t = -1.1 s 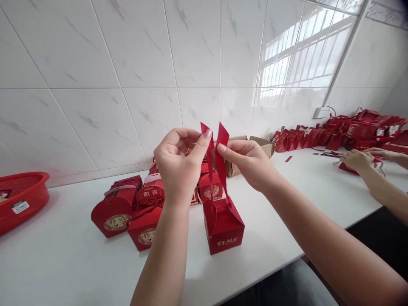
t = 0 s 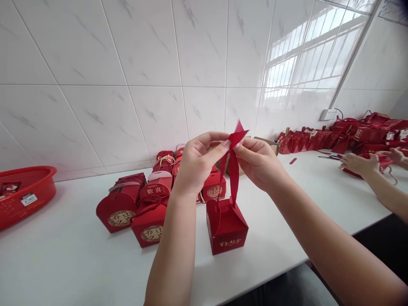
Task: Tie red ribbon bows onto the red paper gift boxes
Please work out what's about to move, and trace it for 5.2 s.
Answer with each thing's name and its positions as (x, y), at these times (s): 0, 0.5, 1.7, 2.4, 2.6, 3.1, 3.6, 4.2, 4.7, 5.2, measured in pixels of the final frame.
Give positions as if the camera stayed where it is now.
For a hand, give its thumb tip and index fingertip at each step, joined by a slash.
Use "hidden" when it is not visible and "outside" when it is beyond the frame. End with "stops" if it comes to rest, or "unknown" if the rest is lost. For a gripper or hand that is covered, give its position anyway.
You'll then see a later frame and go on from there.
red satin ribbon: (233, 167) (239, 174) (239, 173) (243, 169) (244, 170) (247, 178) (238, 193) (231, 187) (227, 177) (226, 183)
left hand: (235, 142)/(234, 139) (225, 136)/(217, 137) (222, 134)/(213, 135) (244, 144)/(239, 152) (243, 154)/(240, 159) (247, 181)/(240, 167) (234, 175)/(229, 191) (225, 182)/(227, 183) (224, 170)/(219, 160) (189, 181)/(189, 169)
right hand: (233, 142)/(230, 153) (244, 136)/(236, 143) (240, 136)/(232, 147) (237, 156)/(234, 173) (238, 157)/(237, 171) (246, 155)/(239, 164) (247, 183)/(242, 193) (240, 178)/(227, 181) (239, 172)/(227, 168) (261, 180)/(252, 187)

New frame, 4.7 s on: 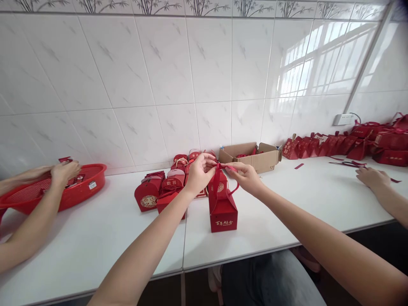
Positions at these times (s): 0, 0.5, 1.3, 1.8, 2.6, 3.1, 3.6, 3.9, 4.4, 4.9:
red gift box with gold lettering: (223, 212) (223, 212) (222, 213) (224, 213) (233, 212) (231, 213) (230, 216) stops
red satin ribbon: (220, 172) (219, 176) (221, 199) (223, 200) (233, 200) (232, 201) (234, 206) (236, 203) (237, 202) (235, 207)
left hand: (218, 167)/(215, 160) (194, 173)/(195, 165) (165, 202)/(164, 196) (191, 203)/(193, 196) (227, 198)/(216, 202) (225, 202)/(220, 196) (227, 204)/(220, 202) (226, 204)/(219, 199) (231, 190)/(233, 194) (223, 190)/(222, 190)
right hand: (227, 168)/(220, 166) (245, 175)/(241, 181) (265, 203)/(265, 211) (261, 198)/(259, 193) (241, 196)/(250, 208) (242, 198)/(251, 207) (247, 209)/(250, 212) (245, 201)/(242, 201) (236, 197)/(232, 190) (232, 199)/(233, 201)

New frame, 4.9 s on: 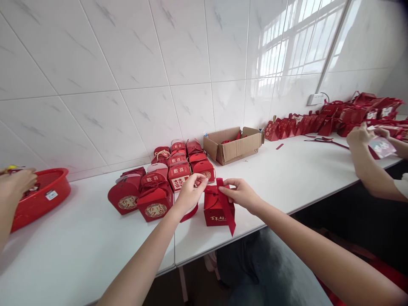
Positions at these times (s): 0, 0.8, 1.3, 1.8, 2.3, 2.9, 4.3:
left hand: (208, 180)/(207, 180) (202, 195)/(206, 195) (202, 162)/(209, 160) (205, 182)/(201, 191) (196, 169)/(199, 179) (211, 191)/(206, 192) (210, 197)/(210, 197)
right hand: (218, 188)/(219, 190) (223, 193)/(219, 196) (214, 193)/(222, 203) (212, 193)/(220, 203) (212, 193)/(219, 203) (212, 192)/(215, 193) (220, 194)/(214, 194)

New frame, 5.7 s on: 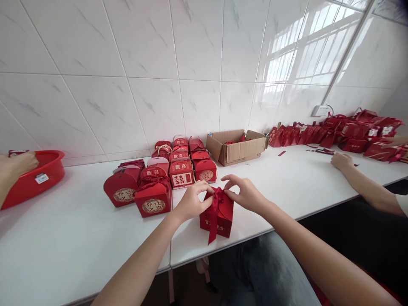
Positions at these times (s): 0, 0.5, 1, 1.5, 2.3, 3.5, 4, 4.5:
red gift box with gold lettering: (217, 215) (218, 216) (218, 212) (218, 213) (214, 215) (303, 154) stops
red satin ribbon: (216, 198) (217, 198) (221, 194) (216, 191) (217, 198) (301, 146) stops
left hand: (212, 198)/(215, 197) (212, 198)/(213, 195) (207, 193)/(208, 191) (212, 194)/(212, 193) (215, 192)/(203, 199) (216, 192)/(219, 186) (226, 212)/(228, 195) (213, 196)/(203, 176)
right hand: (229, 192)/(221, 183) (216, 191)/(222, 197) (231, 191)/(237, 197) (218, 191)/(216, 195) (228, 189)/(230, 197) (252, 199)/(274, 190) (252, 198)/(267, 189) (253, 200)/(266, 190)

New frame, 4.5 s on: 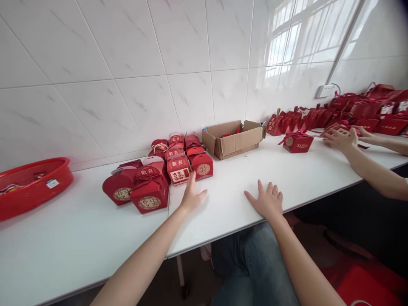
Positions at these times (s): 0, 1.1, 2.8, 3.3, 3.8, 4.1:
red gift box with round gold emblem and cord: (150, 194) (215, 184) (220, 190) (220, 187) stops
bunch of red ribbons: hidden hidden hidden hidden (239, 127) (242, 113)
left hand: (206, 190)/(196, 172) (191, 185)/(182, 186) (221, 207)/(211, 181) (220, 204)/(211, 178) stops

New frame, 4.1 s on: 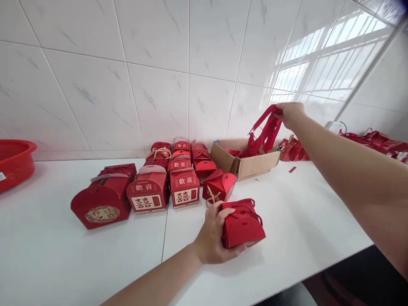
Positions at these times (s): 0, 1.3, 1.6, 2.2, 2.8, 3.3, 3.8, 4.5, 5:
bunch of red ribbons: (266, 133) outside outside (294, 129) (265, 191) stops
left hand: (241, 249)/(235, 212) (237, 228)/(229, 203) (237, 228)/(228, 203) (237, 229)/(228, 203) (237, 230)/(229, 203) (240, 247)/(239, 215) (240, 231)/(232, 204) (225, 212)/(219, 192) (230, 215)/(223, 193)
right hand: (276, 107)/(278, 105) outside outside (322, 74)/(322, 77) (310, 112)/(311, 114) (258, 233)/(251, 212) (279, 217)/(281, 218) (284, 219)/(284, 217) (265, 231)/(256, 226)

